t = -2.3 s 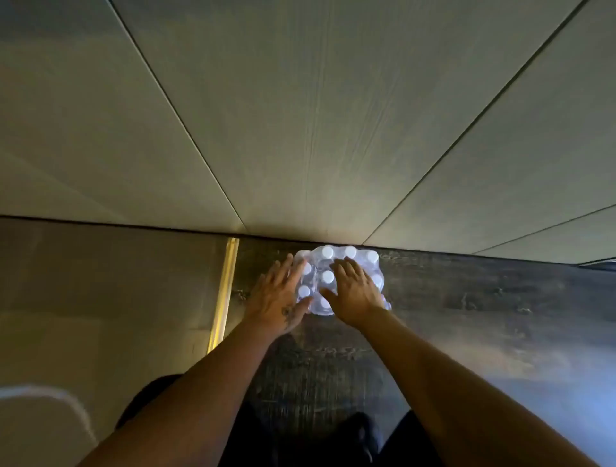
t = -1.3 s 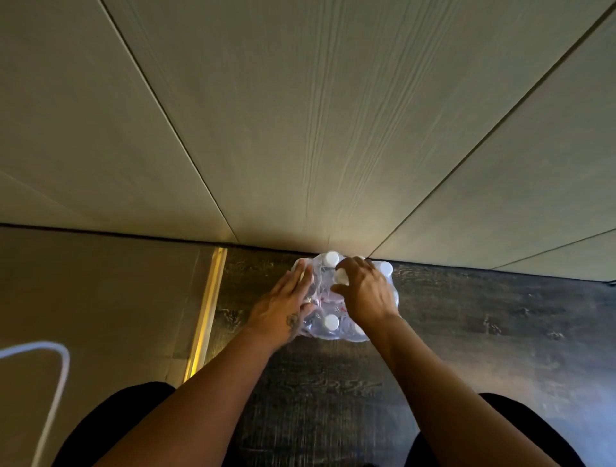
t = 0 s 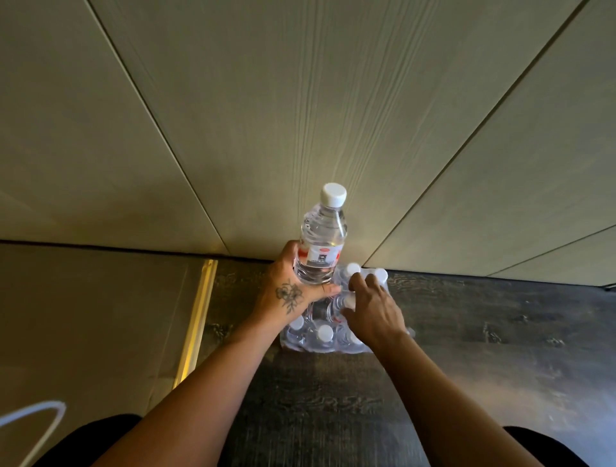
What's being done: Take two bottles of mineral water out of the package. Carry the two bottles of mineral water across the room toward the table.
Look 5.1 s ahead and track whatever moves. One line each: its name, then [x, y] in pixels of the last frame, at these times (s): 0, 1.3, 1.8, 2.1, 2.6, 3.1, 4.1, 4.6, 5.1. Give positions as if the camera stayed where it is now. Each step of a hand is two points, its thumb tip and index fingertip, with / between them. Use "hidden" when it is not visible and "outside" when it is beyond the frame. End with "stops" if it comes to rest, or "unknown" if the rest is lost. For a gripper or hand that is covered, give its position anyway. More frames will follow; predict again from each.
clear water bottle with red and white label: [321, 241] [329, 237] [333, 236] [333, 239] [320, 222] [308, 242] hidden hidden hidden
clear water bottle with red and white label: [343, 306] [372, 246] [371, 250] [369, 252] [380, 229] [376, 258] hidden hidden hidden
left hand: [340, 288]/[313, 252] [353, 296]/[333, 246] [352, 294]/[332, 247] [359, 297]/[332, 246] [350, 286]/[327, 243] [346, 314]/[321, 263] unknown
right hand: [342, 307]/[350, 281] [376, 233]/[380, 211] [348, 281]/[365, 239] [342, 281]/[354, 251] [348, 291]/[359, 253] [364, 310]/[361, 277] unknown

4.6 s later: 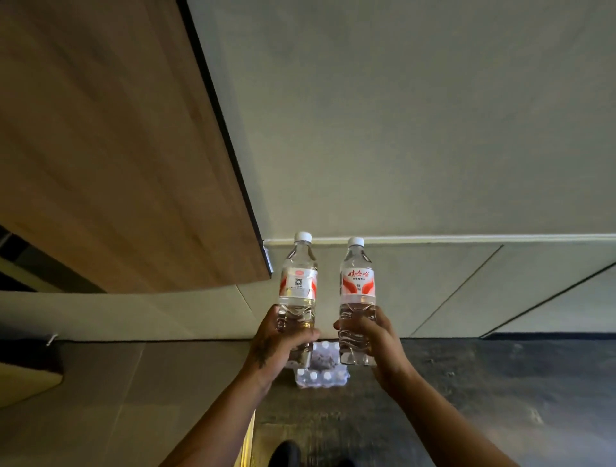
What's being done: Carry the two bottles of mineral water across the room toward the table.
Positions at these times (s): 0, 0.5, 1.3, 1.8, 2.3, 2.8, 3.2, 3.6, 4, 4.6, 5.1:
clear water bottle with red and white label: [297, 297] [413, 310] outside outside outside outside outside outside outside outside outside
clear water bottle with red and white label: [357, 300] [477, 367] outside outside outside outside outside outside outside outside outside
left hand: [319, 336]/[305, 307] [406, 355]/[406, 324] outside outside outside outside outside outside outside outside outside
right hand: [347, 325]/[347, 311] [443, 376]/[453, 363] outside outside outside outside outside outside outside outside outside

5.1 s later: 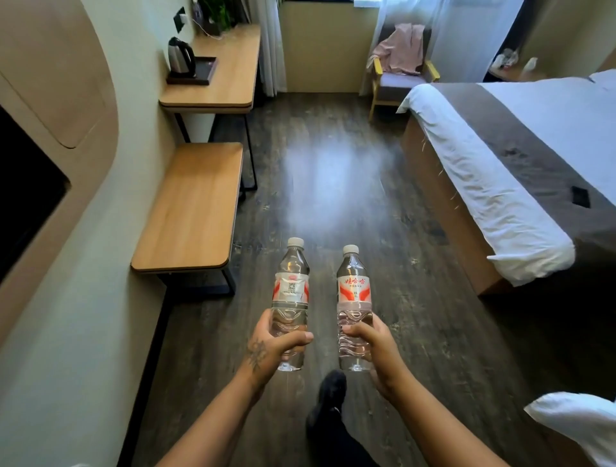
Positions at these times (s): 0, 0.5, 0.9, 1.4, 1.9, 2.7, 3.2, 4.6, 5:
clear water bottle with red and white label: [290, 302] [306, 192] [303, 150] [290, 106] [289, 78] [290, 48] [288, 34] [293, 3] [294, 5]
clear water bottle with red and white label: [354, 307] [352, 200] [345, 154] [325, 111] [319, 84] [316, 47] [313, 34] [311, 8] [312, 7]
left hand: [312, 339]/[294, 312] [325, 207]/[309, 206] [318, 160]/[306, 163] [300, 111]/[292, 118] [299, 80]/[291, 90] [298, 50]/[292, 57] [296, 35]/[290, 44] [297, 2]/[294, 11] [301, 5]/[296, 13]
right hand: [344, 333]/[345, 317] [347, 214]/[345, 212] [339, 163]/[338, 167] [318, 116]/[319, 122] [315, 88]/[315, 94] [312, 48]/[313, 57] [309, 33]/[311, 43] [307, 8]/[308, 15] [310, 8]/[309, 14]

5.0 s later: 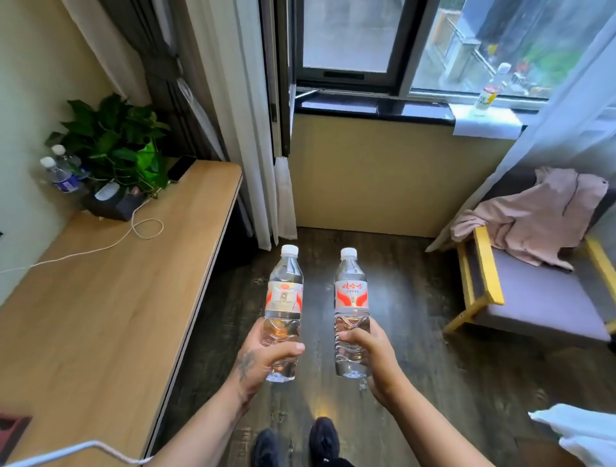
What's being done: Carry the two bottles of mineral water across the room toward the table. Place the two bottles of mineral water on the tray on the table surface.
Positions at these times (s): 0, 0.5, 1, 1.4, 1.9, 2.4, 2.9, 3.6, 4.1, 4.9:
clear water bottle with red and white label: [283, 311] [183, 351] outside outside outside outside outside outside outside outside
clear water bottle with red and white label: [351, 311] [262, 305] [103, 429] outside outside outside outside outside outside outside
left hand: [302, 354]/[289, 325] [222, 376]/[204, 360] outside outside outside outside outside outside outside outside
right hand: [342, 339]/[340, 322] [264, 337]/[260, 322] [124, 459]/[110, 444] outside outside outside outside outside outside outside

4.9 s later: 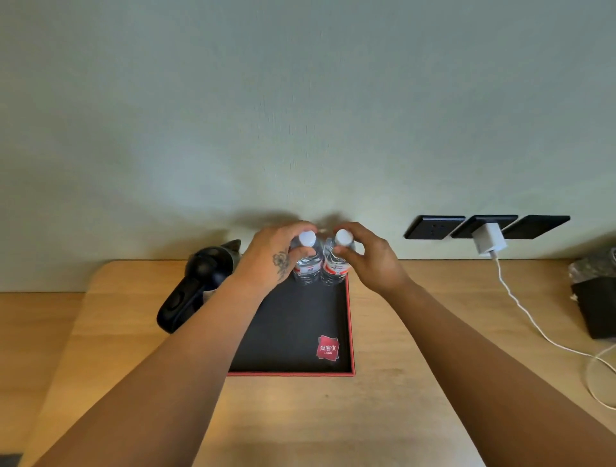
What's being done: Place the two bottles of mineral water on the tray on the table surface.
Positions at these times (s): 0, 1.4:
left hand: [310, 250]/[312, 232] [324, 256]/[311, 236]

